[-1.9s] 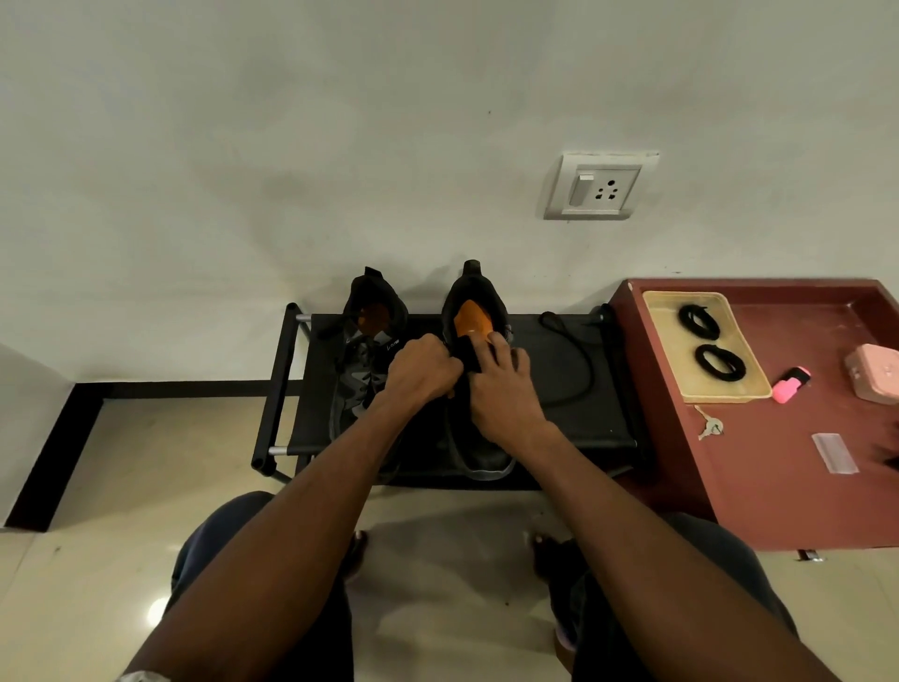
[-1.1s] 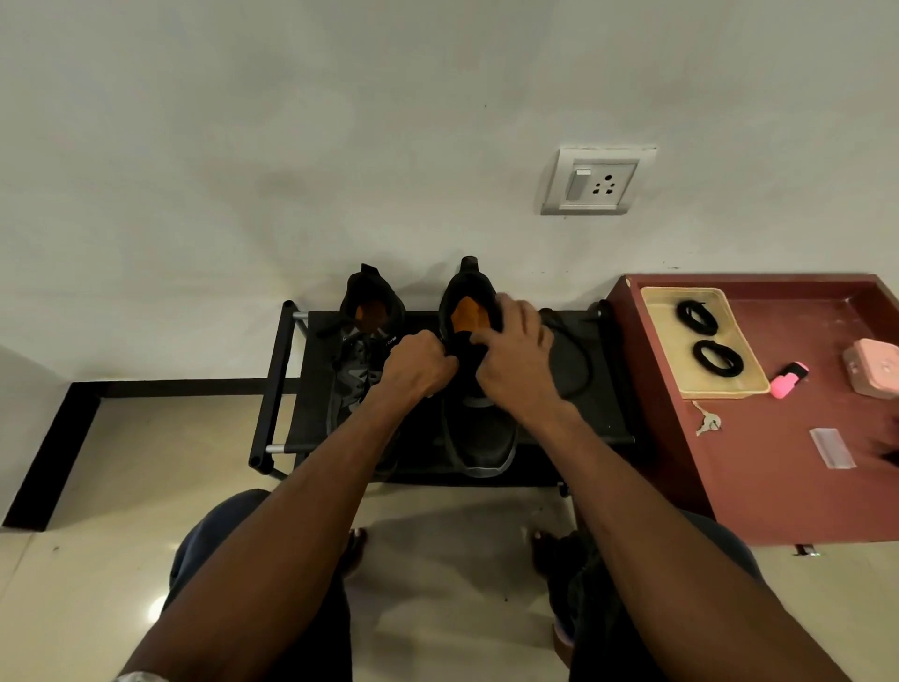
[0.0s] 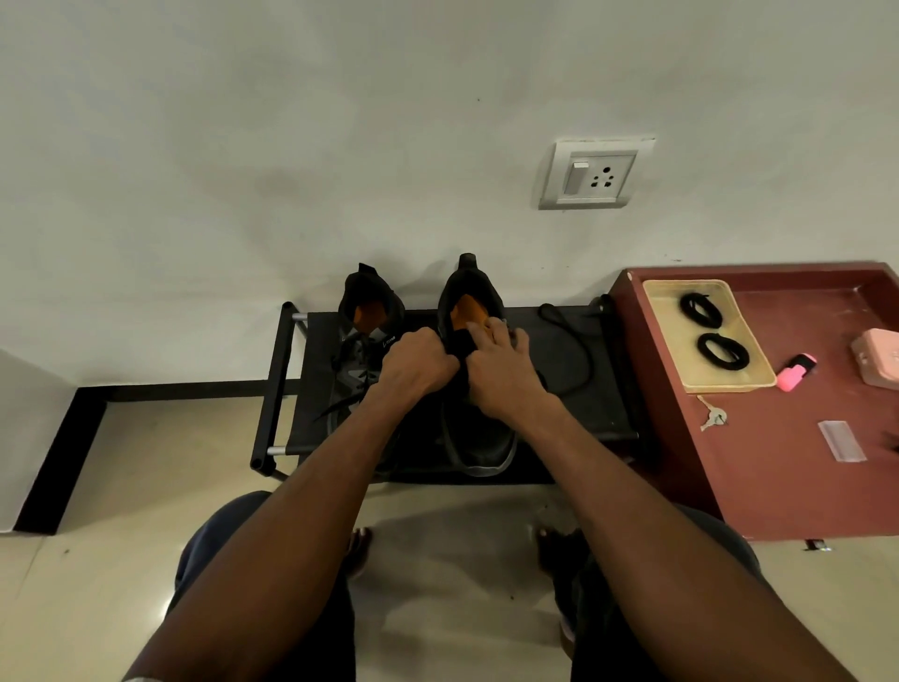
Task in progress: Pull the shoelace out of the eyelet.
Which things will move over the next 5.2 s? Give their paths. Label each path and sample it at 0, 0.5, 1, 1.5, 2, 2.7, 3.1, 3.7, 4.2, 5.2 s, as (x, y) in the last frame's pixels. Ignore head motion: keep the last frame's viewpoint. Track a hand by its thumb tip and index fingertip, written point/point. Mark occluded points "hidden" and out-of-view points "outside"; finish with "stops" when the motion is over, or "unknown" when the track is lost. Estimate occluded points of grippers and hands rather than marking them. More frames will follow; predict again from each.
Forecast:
black shoelace: (573, 349) (552, 293) (559, 349) (556, 339) (500, 488) (500, 488) (478, 386) (331, 286) (419, 492) (440, 497)
left hand: (445, 361)/(435, 370) (443, 362)/(435, 370) (444, 363)/(436, 368) (448, 362)/(438, 375) (454, 359)/(439, 374) (477, 352)/(459, 345) (489, 393)/(484, 392) (319, 283)/(322, 283) (487, 374)/(479, 376) (491, 382)/(483, 373)
right hand: (470, 379)/(467, 362) (586, 292)/(586, 271) (473, 372)/(473, 364) (563, 301)/(557, 303) (493, 419)/(519, 420) (514, 349)/(531, 362) (489, 355)/(510, 365) stops

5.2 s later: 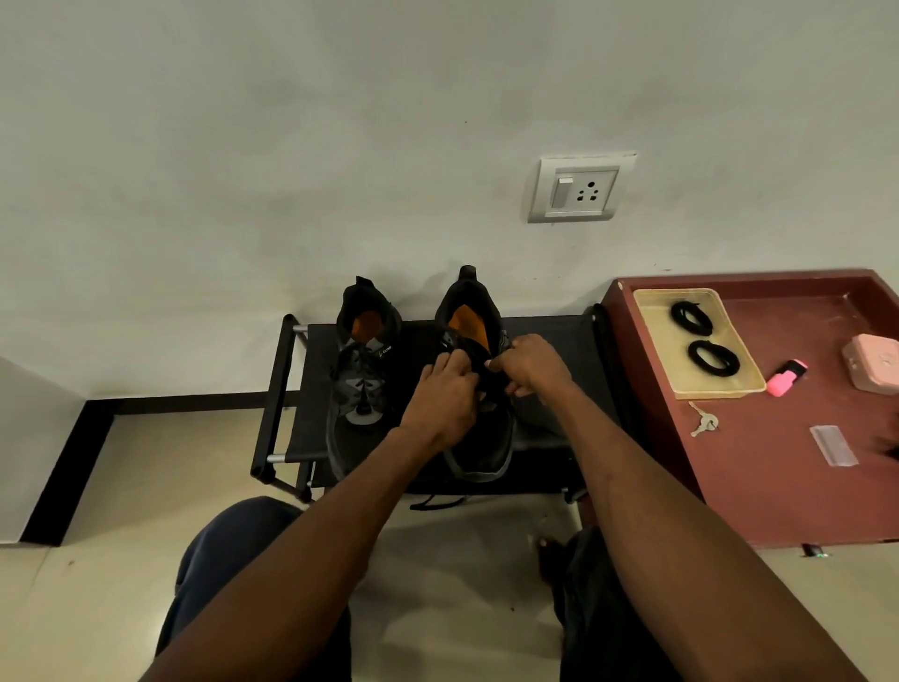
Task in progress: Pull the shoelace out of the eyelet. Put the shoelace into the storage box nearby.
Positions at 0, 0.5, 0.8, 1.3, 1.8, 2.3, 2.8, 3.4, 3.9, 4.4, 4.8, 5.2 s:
black shoelace: (435, 502) (301, 266) (395, 327) (419, 481) (365, 530) (418, 508) (433, 504) (436, 518) (418, 520) (442, 513) (394, 523) (395, 493)
left hand: (485, 389)/(478, 381) (308, 273)/(310, 286) (410, 330)/(391, 352) (421, 445)/(416, 490) (393, 497)/(389, 514) (403, 488)/(411, 506) (413, 501)/(421, 518) (430, 492)/(436, 527) (398, 453)/(410, 469) (432, 476)/(451, 522) (374, 434)/(422, 470) (348, 427)/(422, 460)
right hand: (489, 364)/(501, 366) (506, 366)/(509, 370) (483, 342)/(496, 343) (430, 477)/(414, 423) (532, 463)/(530, 411) (573, 433)/(582, 387) (564, 434)/(564, 397) (473, 467)/(462, 405) (421, 506)/(413, 536) (475, 432)/(466, 452) (412, 536)/(405, 555) (433, 512)/(424, 532)

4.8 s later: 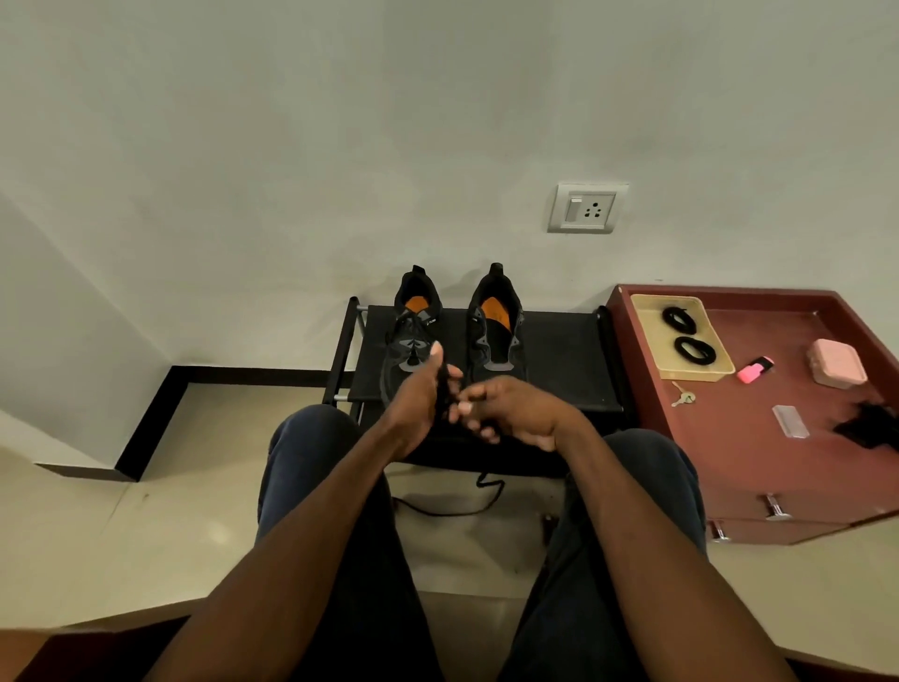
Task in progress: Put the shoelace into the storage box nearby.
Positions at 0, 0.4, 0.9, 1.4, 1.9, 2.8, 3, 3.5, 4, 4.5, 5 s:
black shoelace: (445, 397) (446, 381) (456, 396) (468, 405) (471, 403) (440, 378) (448, 397) (443, 376) (425, 382) (427, 382) (438, 385)
left hand: (434, 344)/(462, 379) (420, 332)/(465, 361) (436, 337)/(479, 390) (454, 348)/(488, 410) (469, 361)/(487, 419) (411, 334)/(463, 352) (445, 350)/(470, 390) (424, 342)/(466, 355) (423, 344)/(432, 370) (436, 350)/(428, 382) (441, 355)/(428, 386)
right hand: (455, 411)/(450, 421) (467, 413)/(460, 426) (496, 387)/(485, 394) (514, 356)/(503, 370) (500, 358)/(488, 365) (466, 421)/(460, 433) (465, 401)/(456, 413) (468, 409)/(471, 426) (462, 390)/(460, 390) (458, 403)/(456, 391) (452, 393)/(451, 394)

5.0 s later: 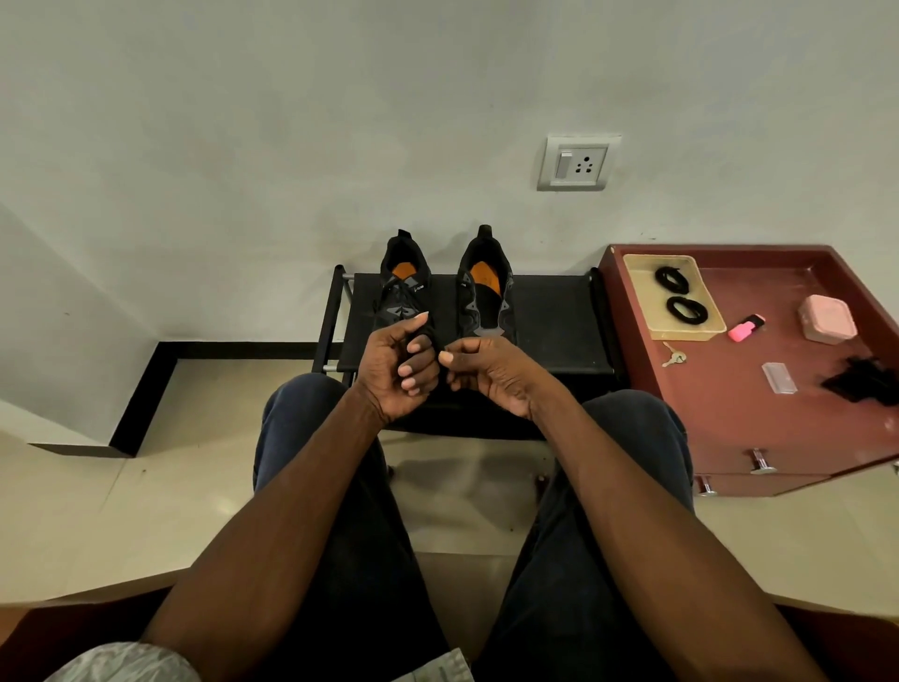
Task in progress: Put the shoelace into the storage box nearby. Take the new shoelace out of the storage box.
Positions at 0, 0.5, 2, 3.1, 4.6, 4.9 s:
black shoelace: (424, 352) (424, 361) (652, 257) (634, 270) stops
black shoelace: (402, 295) (402, 295) (402, 295) (402, 295) (420, 302) (417, 296)
left hand: (426, 320)/(413, 352) (434, 314)/(434, 350) (596, 277)/(594, 291) (595, 279)/(594, 289) (413, 315)/(401, 309) (394, 306)/(394, 290)
right hand: (439, 360)/(439, 360) (447, 360)/(452, 367) (654, 271)/(656, 265) (661, 283)/(655, 288) (433, 312)/(437, 306) (450, 301)/(451, 302)

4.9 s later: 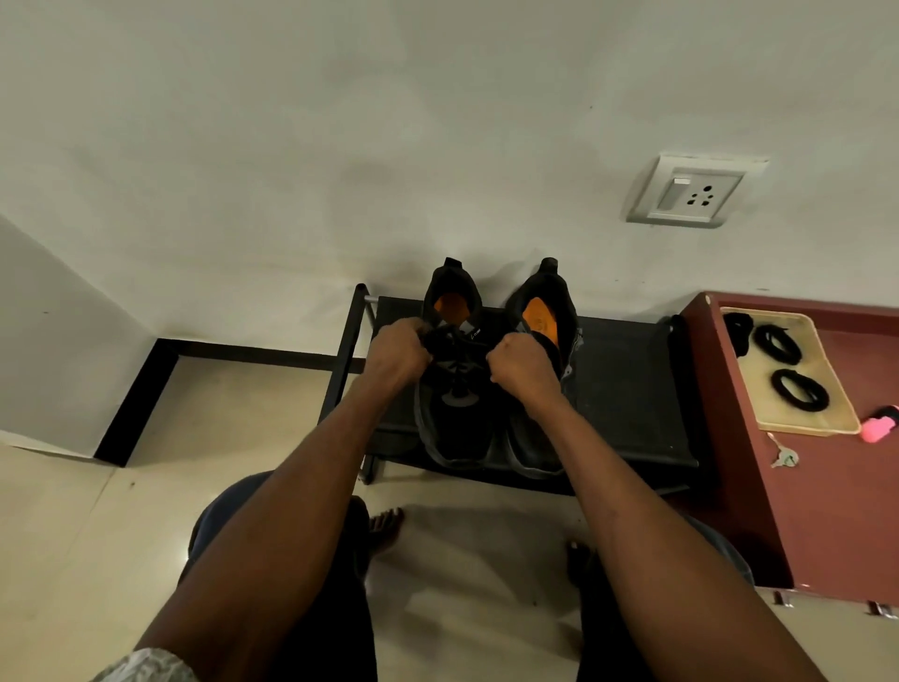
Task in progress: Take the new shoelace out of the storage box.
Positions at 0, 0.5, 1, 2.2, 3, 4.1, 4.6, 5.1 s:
left hand: (426, 356)/(427, 333) (405, 314)/(402, 294) (419, 321)/(429, 322) (368, 294)/(345, 259) (409, 310)/(413, 302) (447, 299)/(420, 315) (441, 312)/(424, 319) (439, 317)/(433, 325)
right hand: (498, 359)/(501, 365) (496, 325)/(495, 323) (500, 359)/(492, 336) (541, 318)/(543, 341) (503, 326)/(498, 320) (460, 313)/(478, 335) (454, 314)/(468, 338) (477, 318)/(480, 333)

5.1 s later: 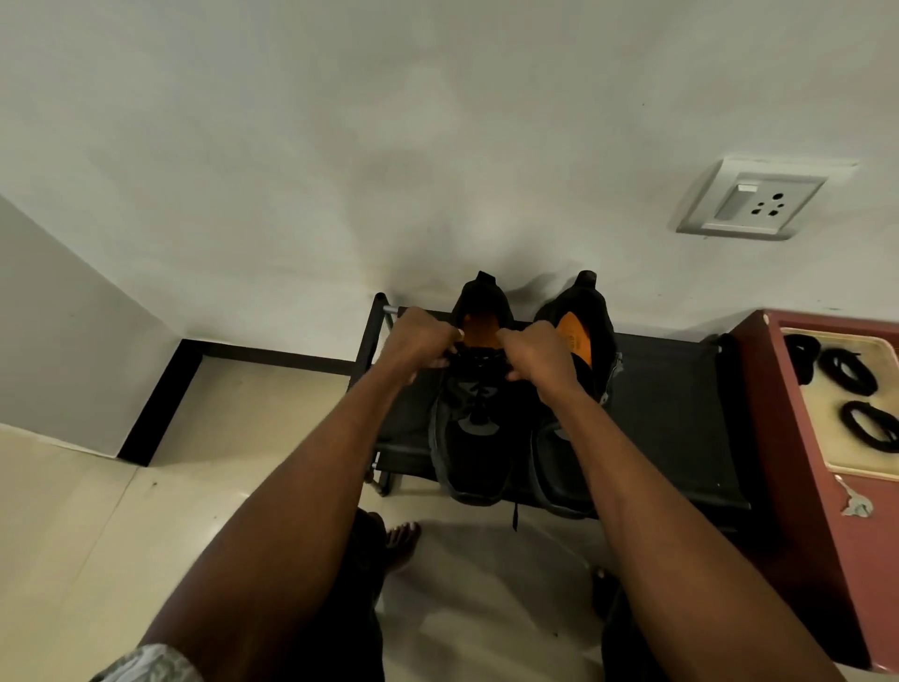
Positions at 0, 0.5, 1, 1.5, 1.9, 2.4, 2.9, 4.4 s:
black shoelace: (478, 360) (479, 362) (476, 356) (479, 361) (483, 346) (490, 351) (470, 295) (475, 387)
left hand: (460, 334)/(454, 343) (455, 342)/(458, 352) (446, 350)/(459, 343) (463, 361)/(468, 357) (461, 335)/(465, 332) (473, 344)/(474, 351) (432, 251)/(419, 291) (473, 332)/(457, 339)
right hand: (502, 337)/(505, 354) (509, 346)/(511, 358) (498, 355)/(490, 351) (499, 361)/(490, 359) (516, 343)/(518, 345) (520, 327)/(522, 318) (559, 296)/(555, 306) (500, 339)/(516, 352)

